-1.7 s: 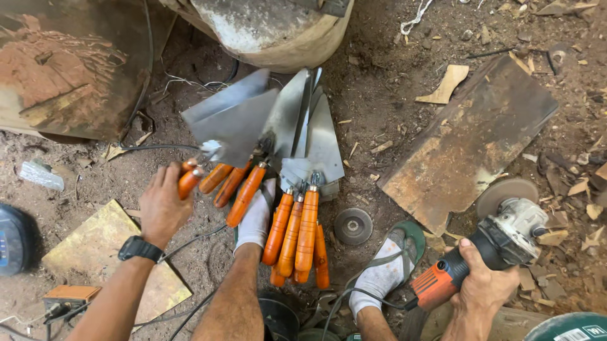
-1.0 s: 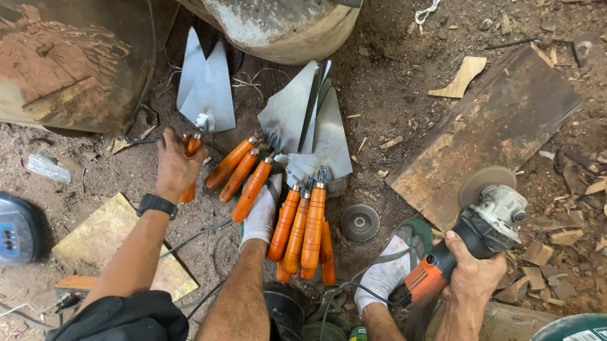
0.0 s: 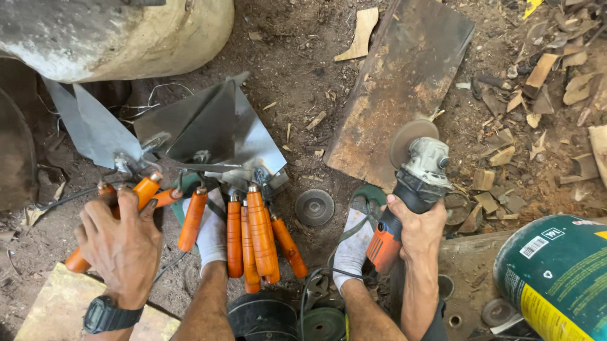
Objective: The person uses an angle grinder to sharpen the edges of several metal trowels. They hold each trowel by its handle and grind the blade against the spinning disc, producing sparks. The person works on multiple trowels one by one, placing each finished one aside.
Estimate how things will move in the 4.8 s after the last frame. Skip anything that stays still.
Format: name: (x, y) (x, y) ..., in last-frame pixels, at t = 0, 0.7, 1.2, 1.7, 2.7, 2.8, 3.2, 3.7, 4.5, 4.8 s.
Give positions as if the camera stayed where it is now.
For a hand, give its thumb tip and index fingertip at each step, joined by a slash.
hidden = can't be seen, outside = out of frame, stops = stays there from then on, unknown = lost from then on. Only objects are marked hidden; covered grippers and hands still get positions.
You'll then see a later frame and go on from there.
angle grinder: (410, 197) (412, 192) (375, 187) (368, 187) (367, 191) (370, 187) (373, 181) (375, 172) (383, 162) (376, 167)
orange-handled metal trowel: (156, 170) (321, 142) (333, 154) stops
left hand: (139, 215)/(123, 199) (305, 178)/(290, 168) (332, 210)/(328, 202) (338, 209)/(335, 194) (342, 210)/(341, 193) (342, 210)/(340, 195) (339, 209)/(336, 197) (335, 209)/(329, 202) stops
right hand: (390, 199)/(406, 186) (389, 198)/(407, 186) (357, 202)/(389, 191) (353, 203)/(384, 193) (353, 207)/(386, 197) (355, 205)/(387, 193) (361, 198)/(393, 186) (362, 194)/(397, 176) (369, 182)/(399, 167) (363, 187)/(394, 168)

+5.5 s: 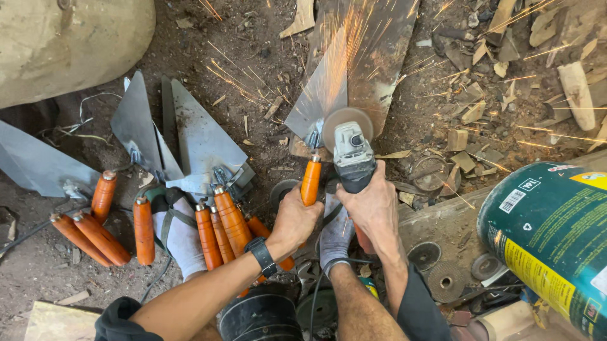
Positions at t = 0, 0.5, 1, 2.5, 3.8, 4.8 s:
angle grinder: (354, 165) (354, 170) (353, 177) (389, 168) (362, 173) (359, 158)
orange-handled metal trowel: (315, 145) (314, 145) (315, 145) (331, 144) (320, 133) (321, 132)
left hand: (319, 203)/(314, 193) (319, 204)/(315, 193) (320, 204)/(316, 192) (282, 162)/(282, 152) (298, 85)/(291, 75) (295, 79)/(292, 71)
right hand: (340, 188)/(369, 166) (339, 192)/(369, 172) (338, 199)/(368, 180) (370, 188)/(402, 171) (349, 193)/(376, 171) (347, 181)/(374, 159)

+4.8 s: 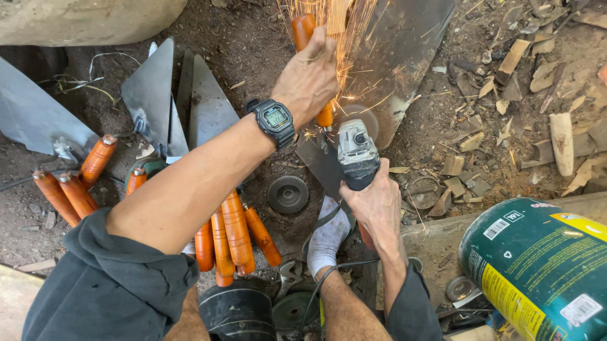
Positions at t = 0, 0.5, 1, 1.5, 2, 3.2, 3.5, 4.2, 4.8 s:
angle grinder: (358, 163) (357, 158) (367, 158) (360, 161) (361, 162) (370, 171) (395, 177) (418, 190) (423, 188)
left hand: (312, 73)/(311, 64) (309, 73)/(308, 66) (314, 78)/(307, 70) (315, 78)/(309, 71) (320, 77)/(313, 68) (310, 83)/(305, 77) (275, 121)/(274, 108) (184, 184)/(204, 180) (215, 227)/(214, 227)
right hand: (343, 183)/(373, 167) (343, 178)/(372, 161) (348, 176)/(382, 163) (343, 180)/(373, 165) (343, 182)/(375, 167) (352, 185)/(384, 174) (369, 188)/(400, 173) (343, 195)/(361, 184) (396, 199)/(413, 172)

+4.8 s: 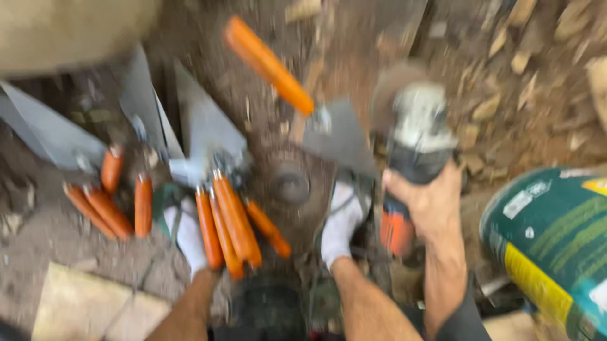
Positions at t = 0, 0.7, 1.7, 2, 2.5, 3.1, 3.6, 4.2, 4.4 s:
angle grinder: (415, 161) (397, 173) (373, 178) (378, 176) (418, 173) (361, 175) (352, 176) stops
orange-handled metal trowel: (317, 116) (299, 125) (53, 169) (70, 171) stops
orange-handled metal trowel: (127, 140) (127, 140) (127, 140) (127, 140) (206, 148) (310, 139) (316, 145) stops
left hand: (221, 220)/(220, 219) (261, 103)/(262, 91) (90, 184)/(58, 173) (126, 162)/(102, 141) (204, 185)/(187, 162) (320, 196)/(310, 181) (328, 199)/(322, 186) stops
right hand: (386, 176)/(405, 145) (375, 185)/(388, 168) (350, 192)/(367, 171) (353, 193)/(371, 171) (388, 190)/(403, 173) (345, 195)/(376, 175) (338, 197)/(367, 180) (335, 201)/(366, 184) (336, 196)/(367, 179)

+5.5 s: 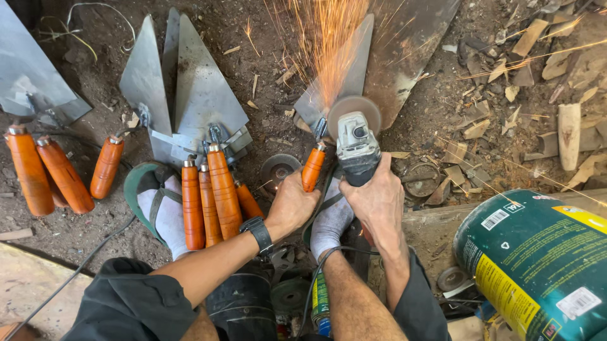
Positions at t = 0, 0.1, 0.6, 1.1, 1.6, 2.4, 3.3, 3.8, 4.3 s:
angle grinder: (358, 156) (357, 155) (356, 145) (361, 142) (365, 148) (366, 153) (362, 163) (361, 167) (358, 169)
right hand: (344, 180)/(375, 161) (344, 178)/(375, 160) (345, 171)/(377, 149) (346, 167)/(379, 148) (347, 171)/(380, 155) (347, 175)/(380, 159) (348, 183)/(378, 166) (346, 186)/(379, 169) (346, 189)/(377, 172)

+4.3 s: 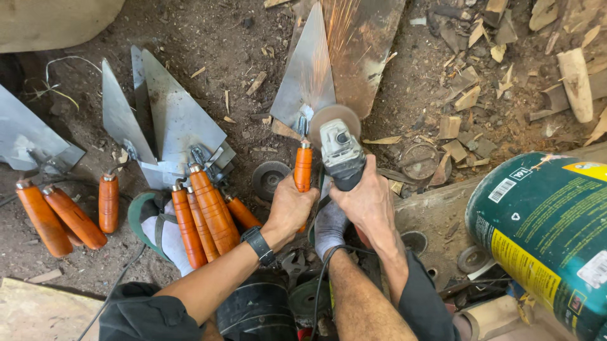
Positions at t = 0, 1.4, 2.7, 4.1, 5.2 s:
angle grinder: (343, 162) (342, 159) (355, 154) (343, 155) (339, 141)
left hand: (316, 192)/(313, 183) (317, 191)/(312, 181) (256, 102)/(251, 105) (270, 83)/(264, 80) (272, 83)/(264, 81)
right hand: (334, 185)/(363, 162) (333, 181)/(363, 159) (341, 178)/(371, 156) (333, 179)/(361, 153) (329, 167)/(358, 143)

